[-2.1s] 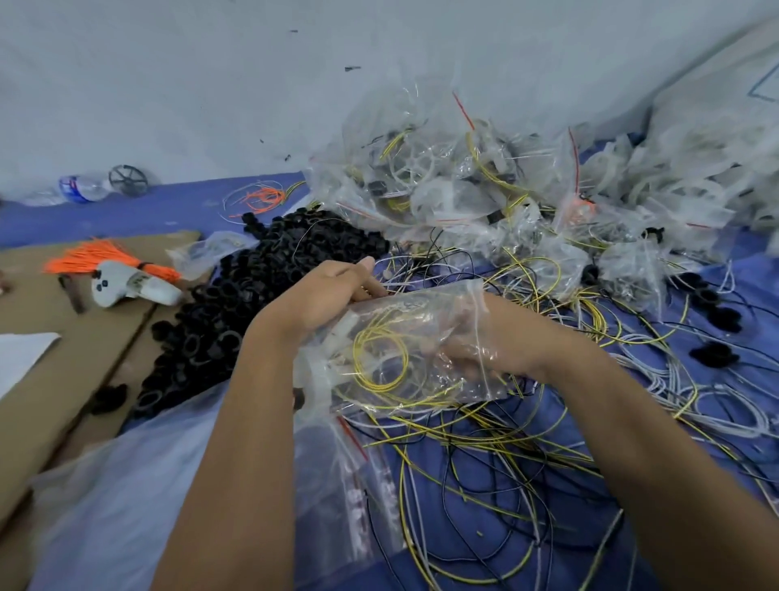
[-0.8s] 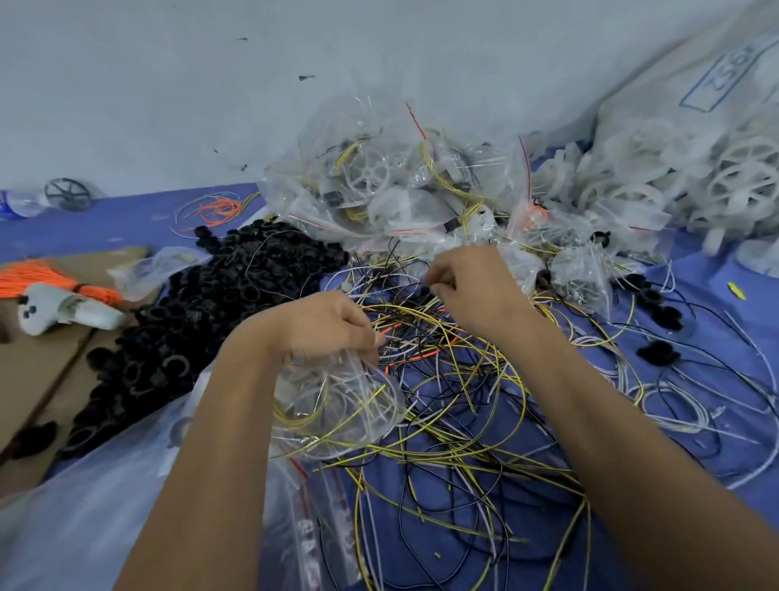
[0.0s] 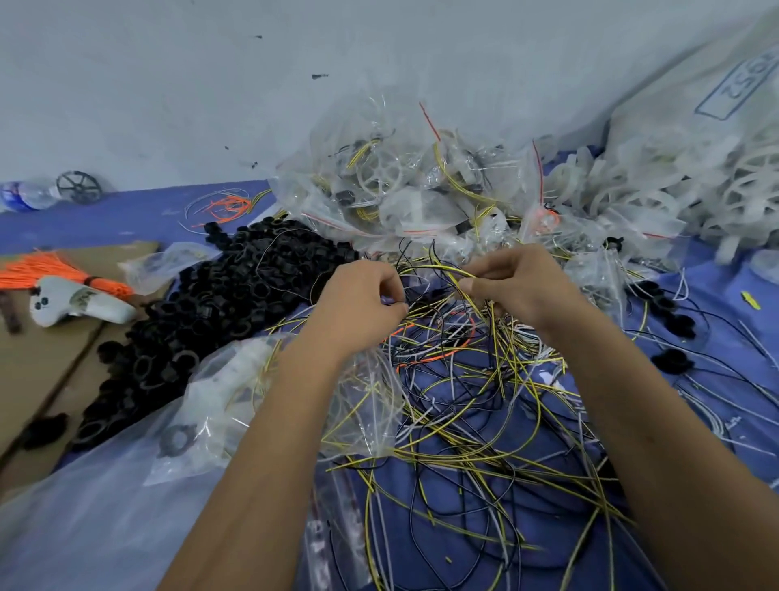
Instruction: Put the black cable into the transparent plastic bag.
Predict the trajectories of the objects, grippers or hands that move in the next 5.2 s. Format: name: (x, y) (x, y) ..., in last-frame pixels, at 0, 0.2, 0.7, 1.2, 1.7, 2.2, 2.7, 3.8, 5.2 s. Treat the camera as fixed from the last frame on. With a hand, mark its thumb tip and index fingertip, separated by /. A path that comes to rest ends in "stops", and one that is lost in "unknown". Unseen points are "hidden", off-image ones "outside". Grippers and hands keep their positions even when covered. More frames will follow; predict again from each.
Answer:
coiled black cable: (432, 290) (432, 290) (405, 281) (388, 280) (423, 269) (499, 194) (541, 173) (480, 215) (471, 298)
left hand: (403, 306)/(401, 305) (372, 297)/(380, 277) (357, 327)/(393, 315) (353, 326)/(358, 352) (396, 284)/(392, 283) (406, 284)/(387, 295) (428, 331)/(376, 330) (441, 270)/(438, 289) (414, 305)/(352, 308)
right hand: (460, 285)/(464, 281) (457, 310)/(461, 320) (413, 262)/(413, 266) (402, 299)/(414, 284) (449, 267)/(451, 273) (542, 185)/(532, 184) (570, 188)/(565, 187) (507, 228)/(502, 231) (499, 283)/(497, 283)

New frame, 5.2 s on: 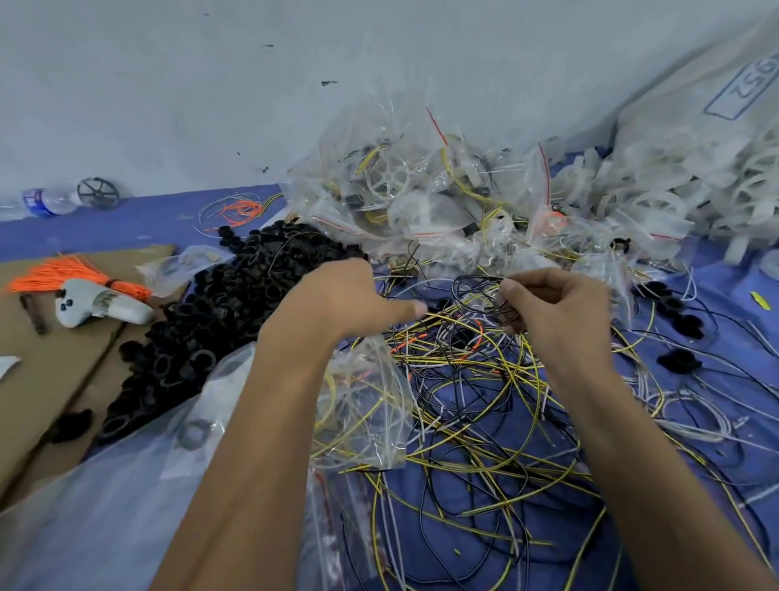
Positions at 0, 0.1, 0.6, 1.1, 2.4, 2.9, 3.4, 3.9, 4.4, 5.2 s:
transparent zip bag: (326, 408) (326, 408) (265, 408) (363, 391) (375, 394) (360, 338) (407, 327) (434, 392) (431, 367) (441, 405)
coiled black cable: (478, 299) (475, 305) (447, 339) (410, 357) (399, 354) (394, 322) (448, 290) (449, 330) (458, 324) (473, 358)
coiled yellow cable: hidden hidden hidden (350, 406) (351, 400) (345, 359) (405, 330) (434, 385) (438, 370) (442, 399)
left hand: (423, 305)/(362, 309) (421, 360)/(362, 339) (378, 355)/(369, 340) (421, 306)/(415, 293) (426, 301)/(422, 292) (365, 239)/(360, 233) (376, 199)/(364, 215) (420, 304)/(422, 309) (386, 285)/(381, 298) (452, 327)/(450, 302)
right hand: (506, 283)/(504, 284) (501, 287)/(500, 289) (461, 329)/(458, 330) (403, 352)/(403, 356) (404, 340)/(405, 339) (497, 265)/(461, 293) (472, 275)/(443, 277) (484, 284)/(462, 310) (480, 275)/(483, 286) (577, 290)/(607, 257)

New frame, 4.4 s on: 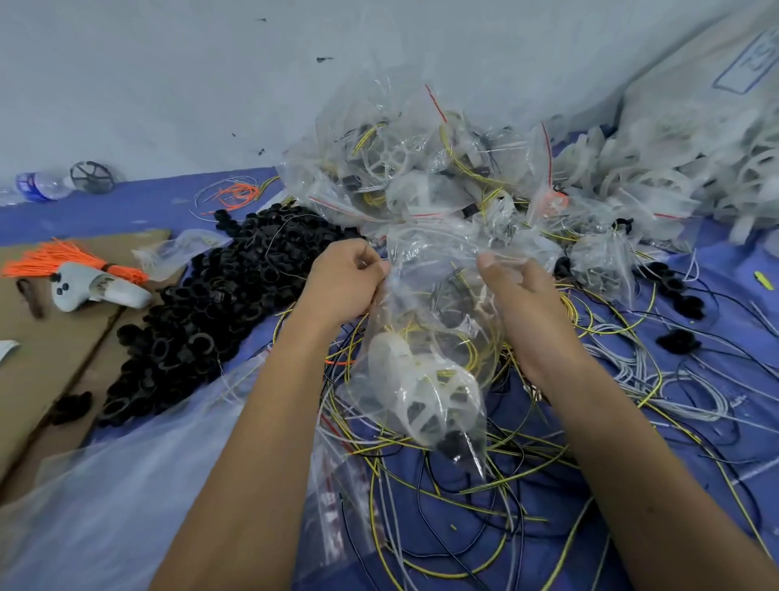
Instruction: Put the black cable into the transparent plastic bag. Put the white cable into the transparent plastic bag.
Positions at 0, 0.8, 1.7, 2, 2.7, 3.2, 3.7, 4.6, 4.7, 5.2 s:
transparent zip bag: (428, 347) (437, 386) (427, 385) (423, 378) (428, 387) (418, 383) (402, 385) stops
coiled black cable: (456, 305) (471, 339) (453, 339) hidden hidden hidden hidden hidden hidden hidden
coiled yellow cable: (436, 351) (440, 380) (437, 370) (430, 372) (444, 393) (443, 389) (438, 385) stops
small clear packet of parts: (601, 264) (612, 251) (516, 265) (469, 286) (435, 338) (421, 337) (402, 340) (409, 345) stops
left hand: (384, 266)/(379, 279) (450, 308)/(449, 283) (433, 269)/(441, 263) (479, 263)/(489, 256) (437, 254)/(415, 260) (380, 252)/(365, 270) (352, 289)/(339, 286) (437, 275)/(428, 280) (439, 276)/(429, 278) (428, 271)/(424, 276)
right hand: (479, 255)/(482, 266) (577, 271)/(609, 236) (486, 275)/(496, 282) (480, 301)/(454, 294) (448, 254)/(467, 286) (458, 272)/(461, 279) (459, 272)/(451, 279) (445, 267)/(442, 274) stops

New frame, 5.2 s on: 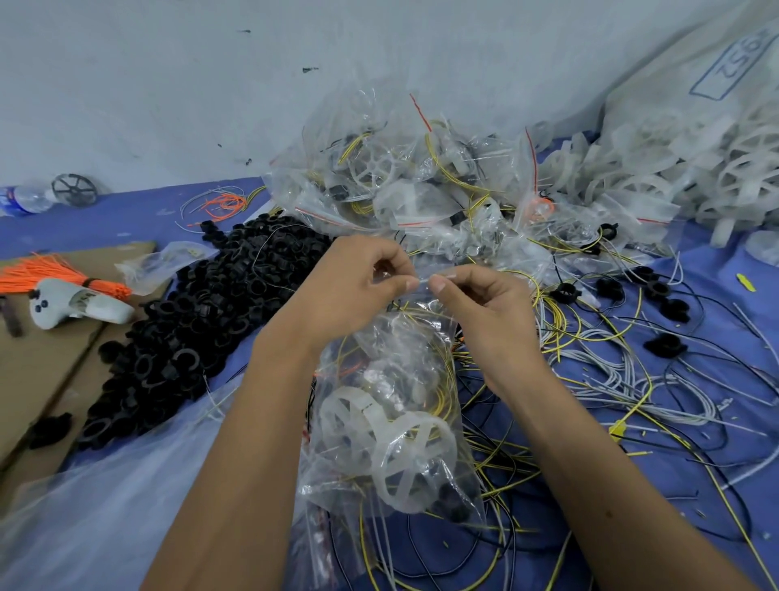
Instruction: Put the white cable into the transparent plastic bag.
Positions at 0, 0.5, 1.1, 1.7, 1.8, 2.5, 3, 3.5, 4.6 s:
transparent zip bag: (393, 400) (396, 403) (395, 399) (394, 400) (394, 400) (394, 399) (395, 399) (401, 396) (432, 80)
coiled yellow cable: (426, 400) (438, 407) (437, 405) (436, 404) (437, 404) (437, 403) (438, 404) (443, 400) hidden
left hand: (415, 280)/(411, 286) (403, 292)/(397, 285) (361, 286)/(354, 283) (408, 286)/(403, 286) (395, 287)/(391, 285) (369, 285)/(365, 291) (360, 280)/(353, 284) (342, 277)/(337, 281) (412, 66)/(395, 61)
right hand: (429, 279)/(429, 281) (434, 280)/(430, 279) (426, 284)/(428, 287) (427, 282)/(420, 291) (429, 280)/(423, 289) (432, 279)/(427, 285) (442, 276)/(437, 281) (450, 275)/(444, 279) (435, 98)/(476, 85)

